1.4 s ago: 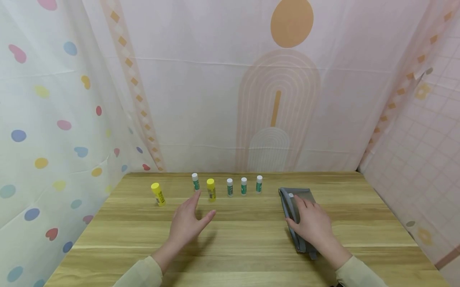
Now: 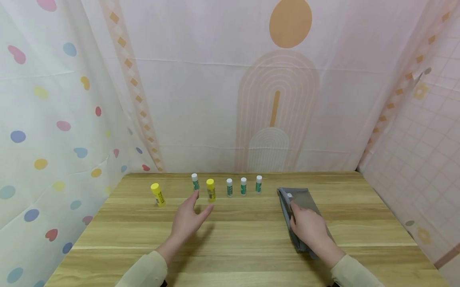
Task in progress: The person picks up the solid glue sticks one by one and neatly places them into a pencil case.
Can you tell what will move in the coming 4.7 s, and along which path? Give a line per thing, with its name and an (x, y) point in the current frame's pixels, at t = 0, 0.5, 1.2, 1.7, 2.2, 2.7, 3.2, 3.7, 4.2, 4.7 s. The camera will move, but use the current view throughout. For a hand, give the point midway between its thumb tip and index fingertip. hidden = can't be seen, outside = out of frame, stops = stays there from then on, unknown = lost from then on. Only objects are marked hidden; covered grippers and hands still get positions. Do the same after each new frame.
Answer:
yellow glue stick: (211, 190) (211, 190) (211, 190) (211, 190) (211, 190) (211, 189) (212, 190) (214, 193) (221, 197) (235, 201)
left hand: (195, 197) (196, 195) (195, 193) (195, 190) (195, 186) (199, 185) (200, 185) (202, 187) (209, 190) (223, 194)

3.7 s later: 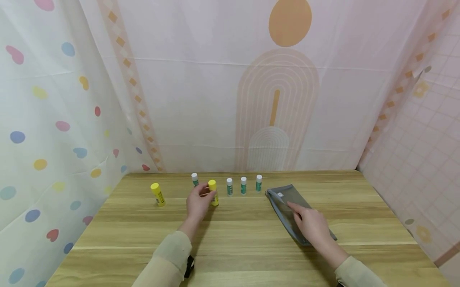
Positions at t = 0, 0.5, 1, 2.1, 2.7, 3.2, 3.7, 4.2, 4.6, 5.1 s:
yellow glue stick: (213, 193) (221, 196) (235, 200) (270, 210) (275, 210) (278, 208) (277, 207) (280, 205) (281, 205) (288, 199)
left hand: (202, 187) (209, 190) (223, 194) (257, 203) (263, 204) (265, 201) stops

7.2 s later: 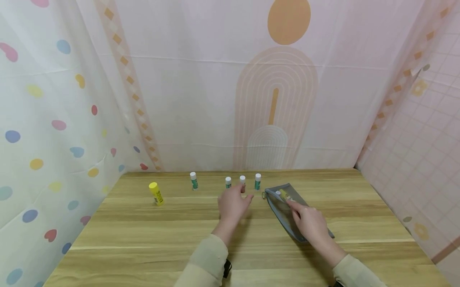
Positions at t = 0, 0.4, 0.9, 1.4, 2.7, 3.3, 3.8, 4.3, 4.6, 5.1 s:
yellow glue stick: (156, 193) (156, 193) (156, 193) (156, 193) (156, 193) (156, 193) (156, 193) (156, 194) (157, 194) (166, 192)
left hand: (239, 191) (225, 184) (205, 178) (185, 179) (143, 184) (142, 190) (144, 192) (145, 193) (146, 192) (155, 190)

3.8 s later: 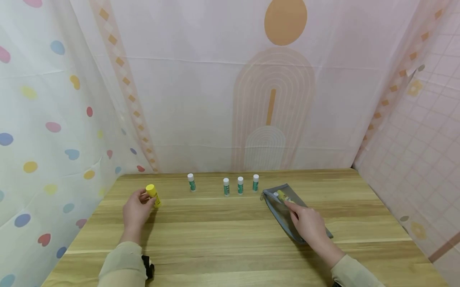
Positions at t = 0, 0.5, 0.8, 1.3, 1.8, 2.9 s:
yellow glue stick: (153, 195) (153, 196) (154, 196) (163, 195) (170, 194) (213, 200)
left hand: (141, 194) (141, 195) (143, 194) (152, 192) (159, 191) (202, 197)

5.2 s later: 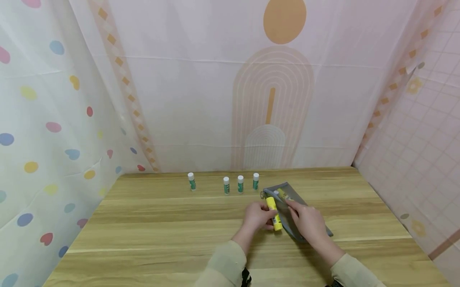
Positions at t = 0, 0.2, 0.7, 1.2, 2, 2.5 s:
yellow glue stick: (275, 214) (276, 212) (274, 211) (276, 209) (283, 205) (283, 204)
left hand: (264, 213) (265, 211) (263, 208) (265, 206) (263, 203) (260, 200)

